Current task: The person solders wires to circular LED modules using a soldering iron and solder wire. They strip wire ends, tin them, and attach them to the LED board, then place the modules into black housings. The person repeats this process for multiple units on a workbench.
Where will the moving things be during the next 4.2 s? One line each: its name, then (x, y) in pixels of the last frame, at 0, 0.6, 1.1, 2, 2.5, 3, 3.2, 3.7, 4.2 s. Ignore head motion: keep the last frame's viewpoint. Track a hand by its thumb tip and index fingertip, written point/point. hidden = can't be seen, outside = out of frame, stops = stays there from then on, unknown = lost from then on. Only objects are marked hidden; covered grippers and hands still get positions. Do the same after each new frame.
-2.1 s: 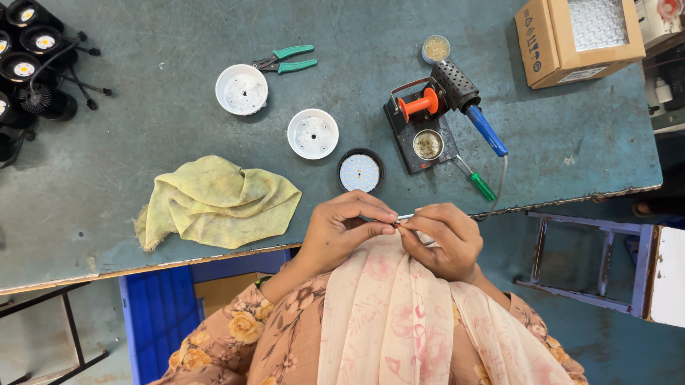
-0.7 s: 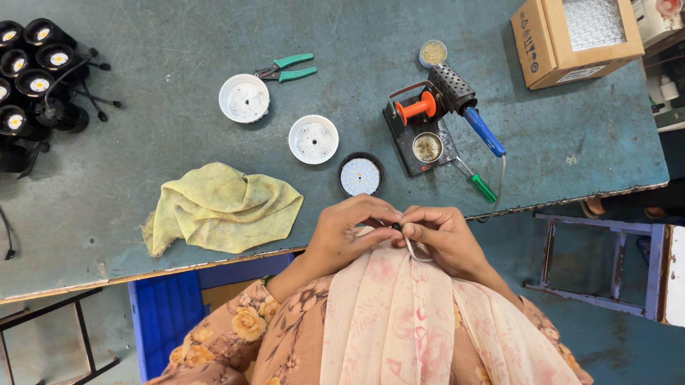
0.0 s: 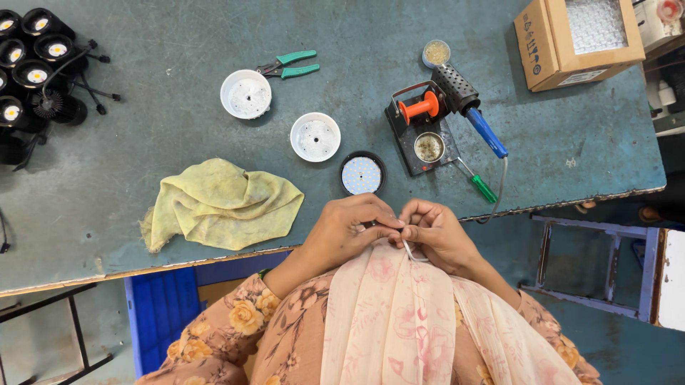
white cable with orange connector: (408, 248) (407, 235) (400, 225) (404, 222) (406, 221) (395, 224) (391, 227) (409, 229) (423, 228)
left hand: (393, 234)/(397, 223) (395, 226)/(383, 213) (393, 219)/(385, 206) (393, 212)/(391, 212) (397, 214)/(395, 212) (394, 207)/(395, 199) (387, 209)/(386, 206) (339, 189)/(339, 187) (365, 195)/(370, 181)
right hand: (404, 230)/(399, 223) (404, 222)/(397, 217) (409, 219)/(399, 225) (402, 220)/(392, 223) (417, 222)/(412, 226) (416, 204)/(412, 203) (406, 215)/(401, 213) (407, 216)/(404, 216) (426, 209)/(423, 208)

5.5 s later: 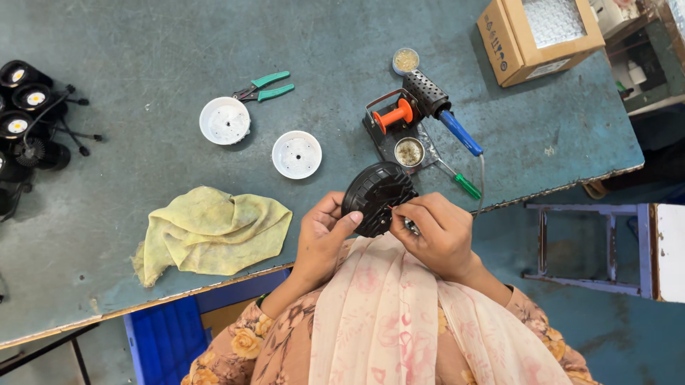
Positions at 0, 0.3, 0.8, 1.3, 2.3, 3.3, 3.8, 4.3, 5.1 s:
black round housing with LED board: (379, 198) (379, 200) (385, 213) (385, 217) (368, 199) (369, 200) (370, 200) (368, 199) (363, 199)
white cable with orange connector: (408, 222) (391, 213) (447, 199) (403, 225) (406, 208) (407, 221) (405, 224) (400, 228) (375, 204)
left hand: (358, 213)/(361, 206) (357, 216)/(360, 210) (360, 220)/(363, 217) (363, 226)/(367, 221) (351, 209)/(354, 202) (354, 213)/(356, 208) (353, 213)/(356, 207) (352, 211)/(356, 204) (338, 204)/(345, 200)
right hand: (395, 210)/(400, 209) (392, 217)/(398, 213) (409, 229)/(408, 225) (412, 233)/(404, 223) (401, 214)/(379, 201) (389, 210)/(391, 204) (384, 212)/(388, 209) (396, 215)/(384, 205) (388, 214)/(382, 208)

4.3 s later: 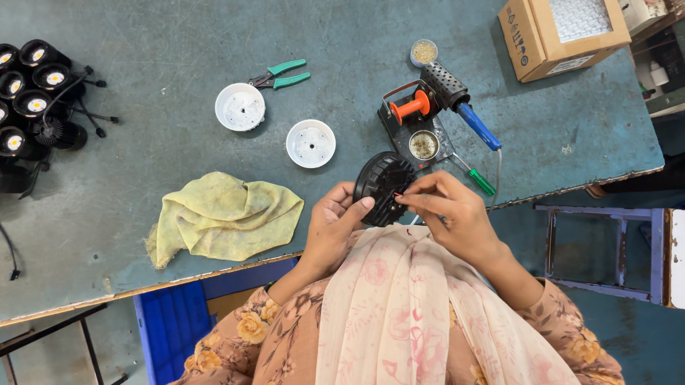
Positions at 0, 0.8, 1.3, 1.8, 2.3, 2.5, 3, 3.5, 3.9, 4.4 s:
black round housing with LED board: (384, 188) (379, 189) (378, 189) (379, 186) (377, 183) (381, 181) (388, 176) (409, 190) (413, 190) (406, 182)
white cable with orange connector: (415, 218) (393, 193) (424, 234) (419, 228) (413, 220) (412, 220) (398, 229) (406, 229) (412, 230) (419, 230)
left hand: (368, 201)/(371, 194) (354, 193)/(361, 189) (361, 198)/(365, 192) (365, 202)/(367, 194) (369, 206)/(370, 195) (376, 210)/(375, 197) (384, 222)/(390, 203) (386, 230)/(395, 216) (392, 231)/(401, 217) (384, 226)/(396, 212)
right hand: (412, 206)/(401, 195) (404, 204)/(400, 198) (400, 204)/(398, 191) (402, 199)/(403, 191) (398, 196)/(402, 188) (398, 193)/(402, 187) (404, 189)/(401, 177) (421, 207)/(421, 193) (427, 203)/(425, 197) (421, 176)/(405, 167)

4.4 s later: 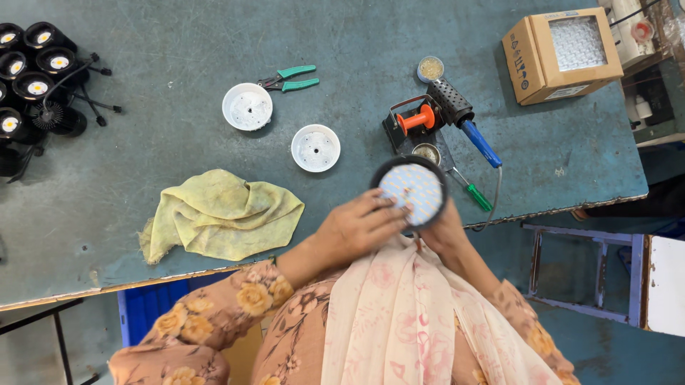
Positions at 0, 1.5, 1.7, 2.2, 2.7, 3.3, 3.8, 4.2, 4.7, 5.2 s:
black round housing with LED board: (410, 192) (362, 188) stops
white cable with orange connector: (417, 241) (351, 221) stops
left hand: (386, 234)/(400, 221) (241, 211)/(252, 202) (244, 204)/(251, 200) (248, 202)/(255, 200) (278, 229)/(276, 212) (268, 228)/(274, 216) (277, 229)/(280, 216) (276, 232)/(276, 219) (277, 220)/(273, 215) (284, 221)/(272, 206)
right hand: (424, 187)/(408, 178) (386, 194)/(384, 184) (385, 200)/(383, 190) (389, 202)/(385, 193) (391, 196)/(387, 189) (386, 171)/(376, 176) (357, 169)/(350, 176) (358, 208)/(347, 199) (386, 198)/(376, 198) (385, 199)/(380, 199)

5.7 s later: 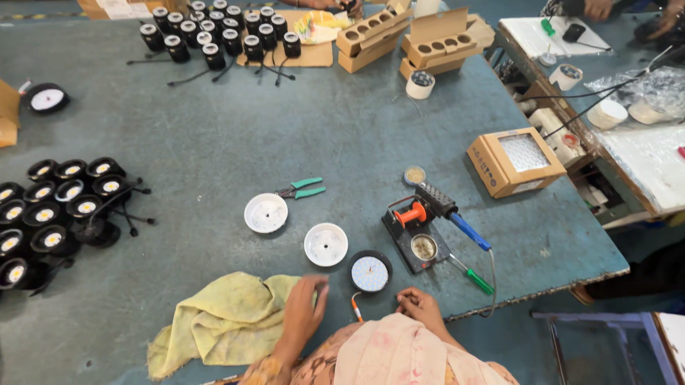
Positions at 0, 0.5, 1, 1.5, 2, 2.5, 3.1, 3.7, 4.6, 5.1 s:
black round housing with LED board: (370, 273) (370, 273) (370, 273) (373, 273) (372, 274) (370, 281) (369, 279) (369, 277) (370, 282) (371, 291)
left hand: (327, 289)/(325, 279) (354, 285)/(354, 272) (351, 281)/(351, 270) (368, 271)/(369, 266) (369, 268)/(369, 262) (360, 277)/(360, 275) (354, 283)/(358, 274) (365, 279)/(363, 277) (367, 281)/(367, 278) (370, 292)/(370, 289)
right hand: (391, 289)/(389, 289) (394, 286)/(390, 286) (400, 285)/(400, 278) (380, 284)/(383, 266) (379, 285)/(382, 269) (375, 306)/(384, 293) (377, 308)/(386, 294) (376, 305)/(385, 288) (374, 309)/(388, 292) (376, 317)/(389, 298)

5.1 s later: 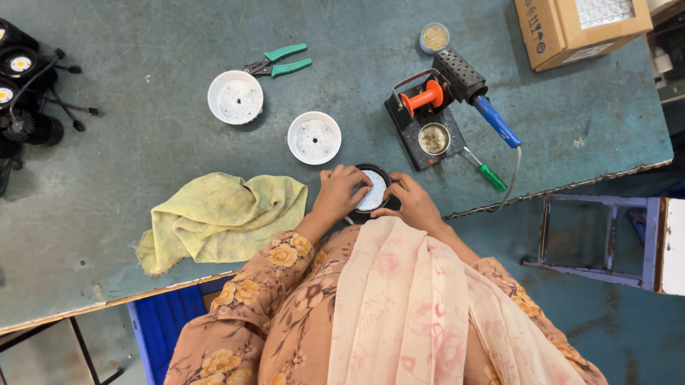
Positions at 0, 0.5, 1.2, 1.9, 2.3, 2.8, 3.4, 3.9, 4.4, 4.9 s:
blue-handled soldering iron: (493, 119) (493, 119) (493, 119) (493, 119) (493, 119) (493, 119) (494, 119) (513, 126) (494, 193) (436, 197)
left hand: (367, 190)/(367, 186) (365, 190)/(363, 185) (356, 185)/(353, 179) (359, 189)/(358, 187) (358, 189)/(357, 188) (353, 185)/(350, 184) (357, 185)/(354, 184) stops
right hand: (372, 215)/(388, 196) (369, 217)/(385, 197) (368, 216)/(385, 198) (369, 217)/(386, 198) (369, 216)/(386, 197) (369, 214)/(383, 195) (488, 109)/(507, 107) (510, 115)/(520, 112) (493, 192)/(495, 186) (424, 199)/(432, 190)

